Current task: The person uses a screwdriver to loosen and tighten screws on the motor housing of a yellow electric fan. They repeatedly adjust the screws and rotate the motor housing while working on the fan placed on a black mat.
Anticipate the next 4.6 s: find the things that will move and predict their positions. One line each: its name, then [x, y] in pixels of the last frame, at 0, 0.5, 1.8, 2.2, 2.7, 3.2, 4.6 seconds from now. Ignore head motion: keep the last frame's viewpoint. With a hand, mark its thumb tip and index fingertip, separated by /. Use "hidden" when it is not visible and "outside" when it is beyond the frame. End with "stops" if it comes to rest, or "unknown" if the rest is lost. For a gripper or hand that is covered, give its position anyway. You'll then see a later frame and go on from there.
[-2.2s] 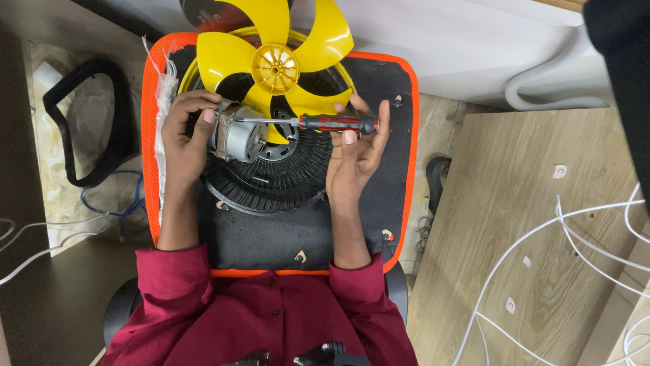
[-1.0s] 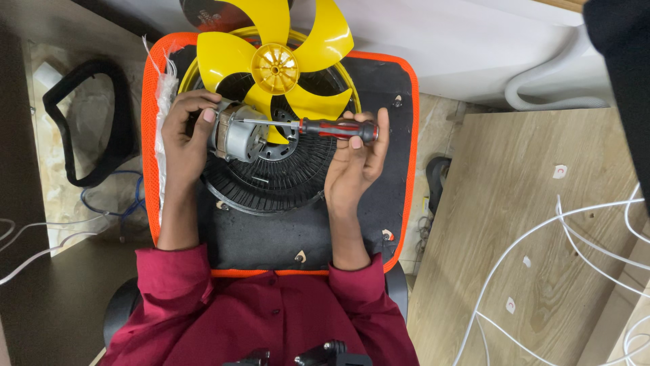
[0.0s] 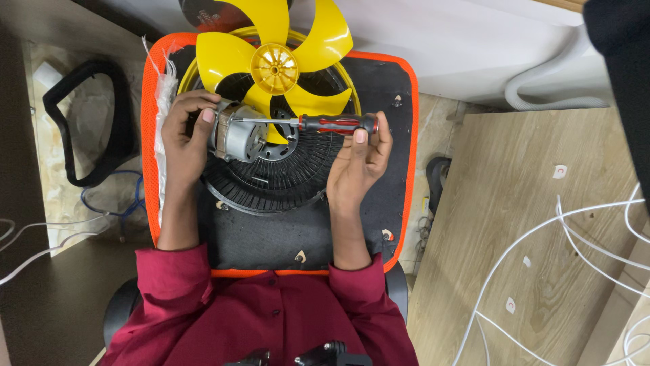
red and black screwdriver: [323, 123] [320, 128] [347, 131] [319, 156] [316, 144] [329, 129] [340, 136]
right hand: [363, 131]/[379, 113] [352, 148]/[383, 124] [377, 138]/[408, 118] [330, 134]/[347, 108] [319, 136]/[358, 105] [350, 134]/[389, 113] [361, 135]/[391, 116]

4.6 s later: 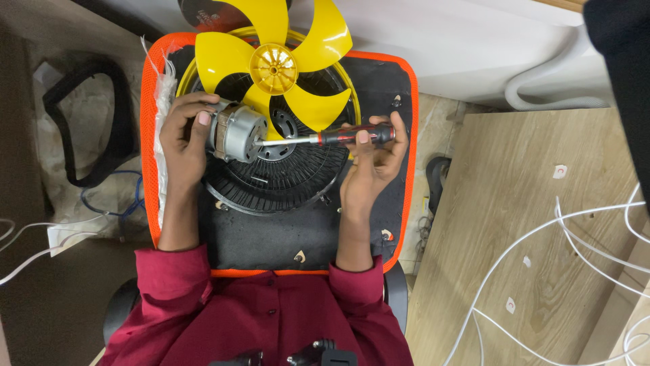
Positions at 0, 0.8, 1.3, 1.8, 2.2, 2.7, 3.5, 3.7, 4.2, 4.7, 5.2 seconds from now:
red and black screwdriver: [339, 136] [305, 142] [321, 133] stops
long silver bolt: hidden hidden hidden [257, 125] [267, 136] [283, 141] [266, 150] [264, 150] [259, 153] [262, 157] [249, 153]
small metal nut: hidden hidden hidden hidden hidden [251, 141] hidden hidden hidden hidden [243, 152]
left hand: [207, 113]/[213, 111] [209, 112]/[214, 109] [210, 112]/[214, 108] [206, 112]/[210, 108] [214, 136]/[213, 131] [249, 144]/[249, 135] [258, 155]/[254, 147] [257, 155]/[251, 147] [254, 157]/[248, 148] [255, 159]/[251, 153] [246, 156]/[235, 145]
right hand: [362, 135]/[392, 115] [294, 135]/[319, 110] [233, 123]/[239, 111] [267, 133]/[270, 123] [276, 142]/[277, 132] [292, 144]/[290, 134] [275, 153]/[276, 144] [274, 153]/[272, 142] [269, 154]/[265, 151] [273, 154]/[272, 166] [258, 158]/[260, 151]

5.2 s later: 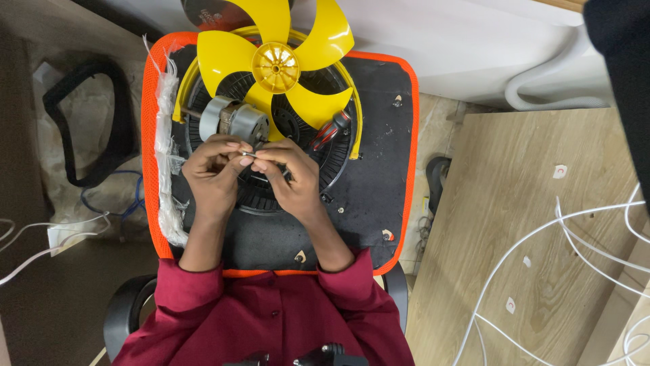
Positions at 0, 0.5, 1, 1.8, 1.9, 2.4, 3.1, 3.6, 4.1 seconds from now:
left hand: [247, 157]/[236, 146] [253, 162]/[242, 153] [249, 164]/[225, 145] [238, 163]/[211, 153] [237, 163]/[212, 153] [236, 162]/[210, 148] [245, 164]/[221, 151] [246, 163]/[220, 151] [243, 161]/[212, 140]
right hand: [259, 160]/[261, 152] [268, 162]/[263, 145] [259, 162]/[260, 150] [250, 162]/[255, 156] [250, 160]/[253, 154] [247, 169]/[253, 149] [252, 162]/[257, 155] [257, 159]/[256, 153] [257, 156]/[255, 147]

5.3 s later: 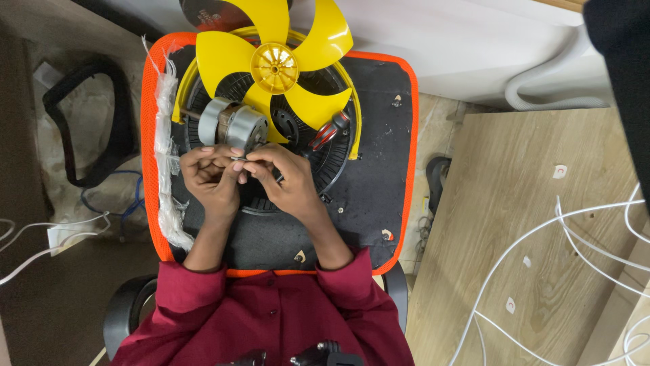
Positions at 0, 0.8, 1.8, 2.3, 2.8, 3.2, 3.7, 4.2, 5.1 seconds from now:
long silver bolt: [240, 159] [244, 162] [243, 160] [244, 164] [271, 158] [277, 169] [277, 171] hidden hidden
left hand: [238, 161]/[211, 148] [241, 162]/[211, 146] [237, 169]/[213, 141] [246, 172]/[219, 145] [226, 163]/[217, 159] [210, 164]/[205, 164] [220, 144]/[184, 128] [170, 148]/[191, 127] [227, 147]/[190, 118]
right hand: [247, 166]/[250, 154] [254, 157]/[250, 153] [255, 160]/[251, 158] [257, 161]/[254, 161] [280, 161]/[280, 154] [279, 169]/[279, 159] [324, 130]/[355, 114] [250, 150]/[278, 118] [244, 169]/[243, 138]

